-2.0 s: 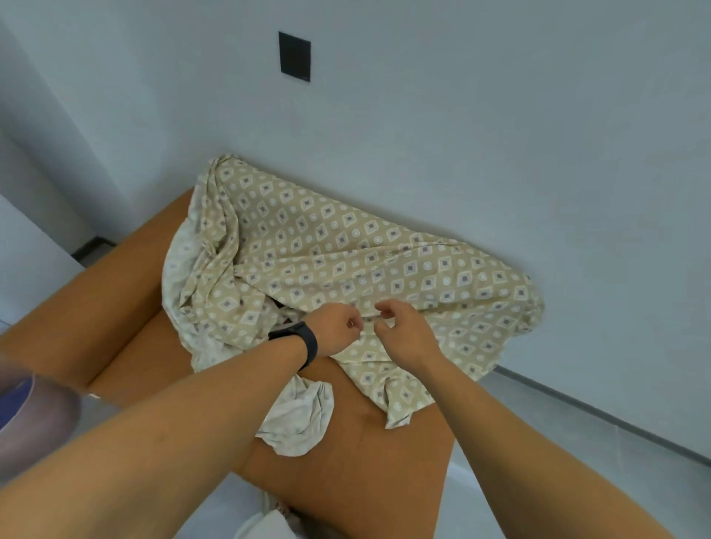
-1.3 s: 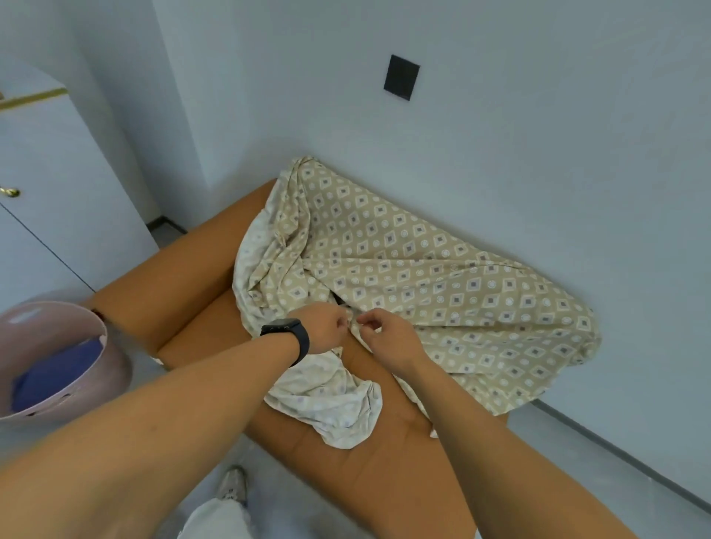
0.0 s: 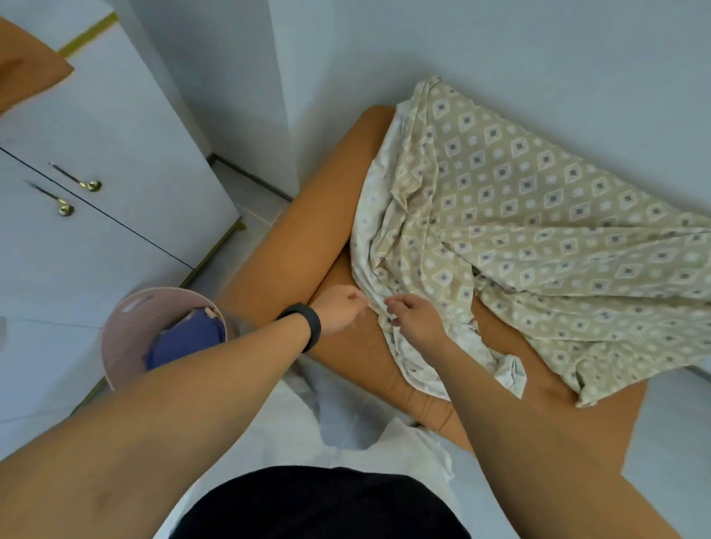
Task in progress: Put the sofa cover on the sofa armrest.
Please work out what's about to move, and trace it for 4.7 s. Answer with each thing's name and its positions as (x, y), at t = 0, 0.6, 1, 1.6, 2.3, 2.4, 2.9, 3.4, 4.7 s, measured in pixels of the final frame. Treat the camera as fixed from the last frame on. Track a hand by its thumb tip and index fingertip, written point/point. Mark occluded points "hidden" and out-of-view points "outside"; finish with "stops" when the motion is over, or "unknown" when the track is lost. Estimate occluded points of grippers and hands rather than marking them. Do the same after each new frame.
beige patterned sofa cover: (494, 244) (494, 244) (488, 246) (479, 233) (495, 232) (490, 233) (472, 229) (460, 231) (426, 222)
left hand: (364, 297)/(366, 311) (316, 280)/(323, 288) (310, 284)/(319, 290) (358, 245)/(358, 230) (336, 197)/(351, 203) (330, 181)/(339, 187) (317, 151)/(317, 185) (247, 137)/(260, 127) (179, 179)/(193, 178)
right hand: (392, 304)/(384, 308) (364, 278)/(367, 271) (365, 271)/(369, 265) (350, 207)/(333, 207) (372, 240)/(385, 202) (366, 258)/(385, 218) (316, 174)/(315, 200) (278, 218)/(280, 209) (174, 197)/(178, 206)

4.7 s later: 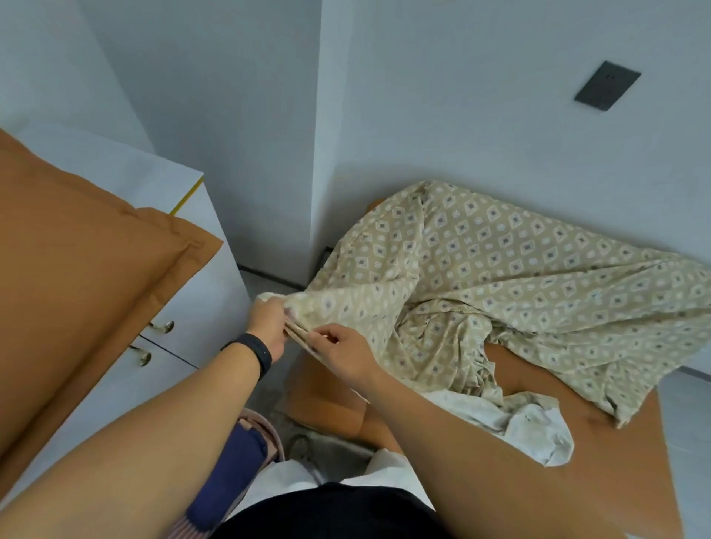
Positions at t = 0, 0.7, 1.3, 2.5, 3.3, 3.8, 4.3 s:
beige patterned sofa cover: (472, 295) (449, 292) (476, 302) (523, 327) (550, 346) (607, 361) (600, 357)
left hand: (284, 308)/(289, 303) (289, 355)/(260, 337) (371, 358)/(360, 360) (400, 442)/(403, 433) (520, 476)/(512, 477) (581, 458)/(597, 485) (610, 465)/(581, 491)
right hand: (310, 332)/(309, 338) (367, 391)/(372, 404) (410, 407)/(403, 400) (525, 469)/(520, 470) (580, 495)/(564, 495) (598, 491)/(587, 482) (606, 464)/(610, 478)

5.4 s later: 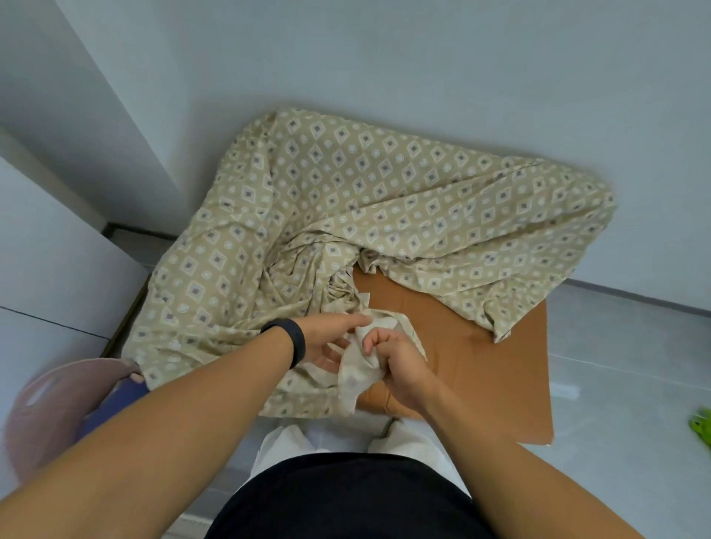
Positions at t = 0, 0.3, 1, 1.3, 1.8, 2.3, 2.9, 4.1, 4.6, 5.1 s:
beige patterned sofa cover: (344, 233) (375, 249) (390, 252) (388, 251) (357, 253) (357, 259) (387, 260) (400, 262) (368, 259) (410, 269)
left hand: (370, 324)/(366, 338) (379, 346)/(378, 340) (427, 387)/(427, 390) (408, 345)/(404, 354) (410, 345)/(420, 345) (379, 330)/(384, 348) (422, 340)/(436, 353) (493, 356)/(496, 360) (428, 326)/(422, 341) (488, 358)/(489, 353)
right hand: (378, 367)/(365, 359) (425, 357)/(411, 356) (423, 369)/(412, 368) (442, 358)/(442, 360) (439, 336)/(426, 343) (417, 374)/(412, 374) (483, 330)/(463, 340) (491, 320)/(473, 350) (438, 359)/(464, 379) (475, 318)/(459, 335)

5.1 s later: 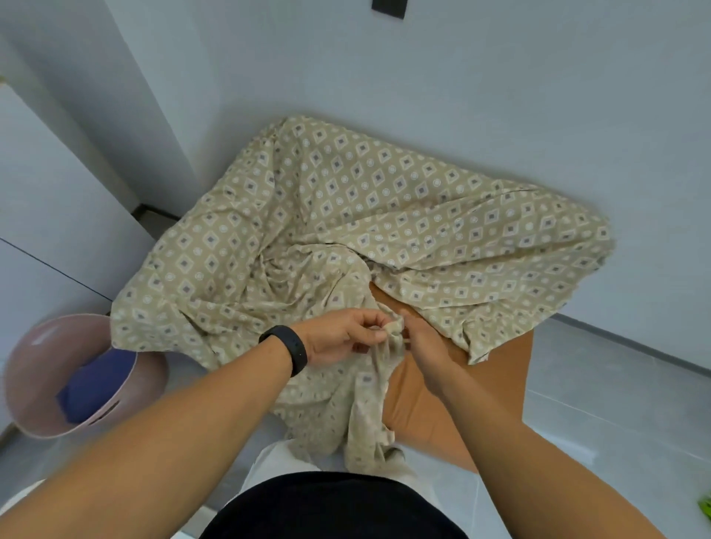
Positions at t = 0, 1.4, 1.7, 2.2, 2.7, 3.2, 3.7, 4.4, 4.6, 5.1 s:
beige patterned sofa cover: (339, 250) (348, 262) (347, 267) (360, 267) (361, 266) (361, 270) (364, 271) (368, 272) (365, 272) (373, 273)
left hand: (391, 340)/(393, 335) (350, 331)/(368, 331) (382, 283)/(389, 304) (396, 309)/(412, 293) (359, 304)/(354, 297) (429, 353)/(422, 349) (424, 326)/(436, 329) (415, 337)/(427, 346) (388, 329)/(407, 349) (454, 351)/(421, 355)
right hand: (402, 309)/(386, 324) (385, 336)/(378, 330) (413, 294)/(420, 320) (433, 315)/(419, 327) (455, 309)/(444, 307) (459, 325)/(466, 316) (417, 325)/(405, 340) (400, 349)/(388, 362) (455, 334)/(447, 345) (477, 364)/(498, 383)

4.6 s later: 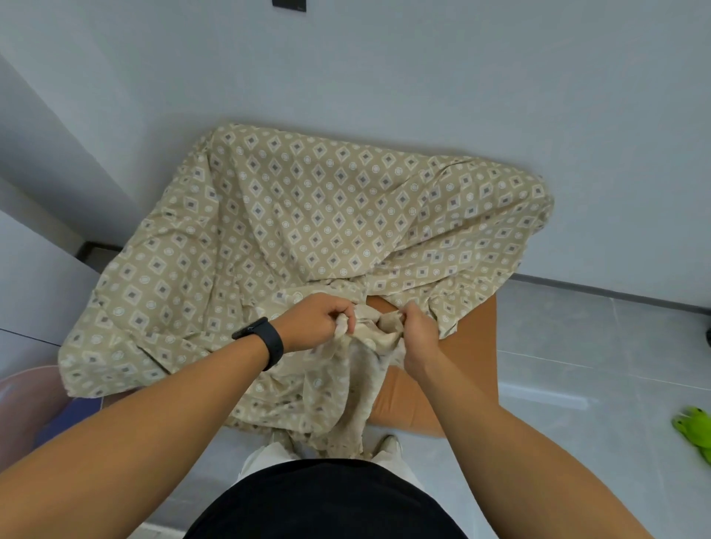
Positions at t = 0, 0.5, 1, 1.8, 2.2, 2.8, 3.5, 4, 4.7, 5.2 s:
beige patterned sofa cover: (300, 267) (306, 266) (332, 272) (340, 262) (320, 252) (390, 264) (448, 279) (444, 298) (495, 303) (527, 300)
left hand: (330, 318)/(350, 334) (401, 328)/(375, 338) (386, 335)/(388, 344) (394, 297)/(395, 314) (432, 293)/(423, 299) (439, 305)/(425, 296) (543, 364)/(571, 371) (573, 348)/(568, 379) (629, 412)/(640, 411) (669, 370)/(661, 372)
right hand: (400, 311)/(396, 323) (415, 334)/(433, 348) (448, 368)/(466, 385) (418, 306)/(438, 330) (453, 306)/(455, 344) (521, 287)/(532, 313) (563, 340)/(541, 356) (631, 407)/(650, 413) (618, 332)/(617, 346) (674, 318)/(671, 328)

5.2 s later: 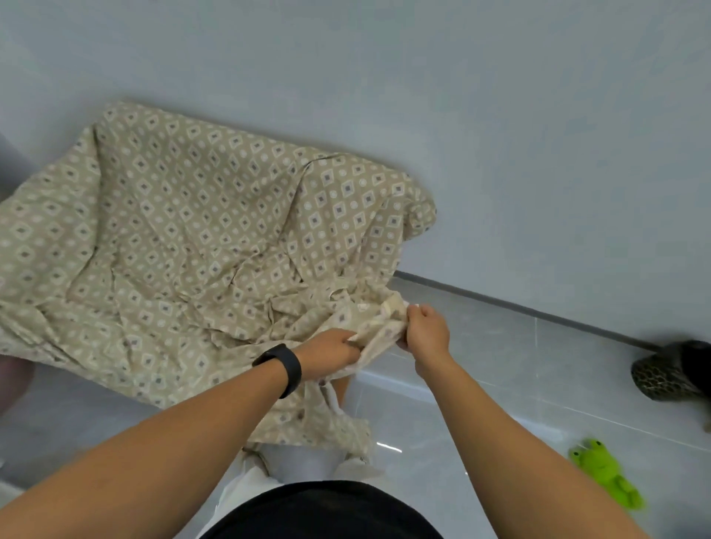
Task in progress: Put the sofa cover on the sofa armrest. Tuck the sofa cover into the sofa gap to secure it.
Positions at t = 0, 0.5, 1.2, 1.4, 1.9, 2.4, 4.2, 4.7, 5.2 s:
beige patterned sofa cover: (211, 267) (190, 276) (213, 278) (215, 269) (215, 269) (215, 269) (304, 291) (300, 300) (302, 294)
left hand: (358, 356)/(351, 357) (319, 358)/(321, 363) (373, 375)/(372, 384) (370, 357)/(370, 366) (346, 316)/(350, 326) (338, 286)/(344, 294) (353, 329)/(359, 319) (349, 324)/(347, 307) (354, 316)/(350, 319)
right hand: (415, 312)/(405, 320) (462, 292)/(452, 287) (435, 350)/(443, 347) (413, 336)/(415, 330) (379, 302)/(377, 294) (381, 300)/(376, 302) (416, 291)/(425, 298) (385, 293)/(381, 304) (393, 296)/(391, 301)

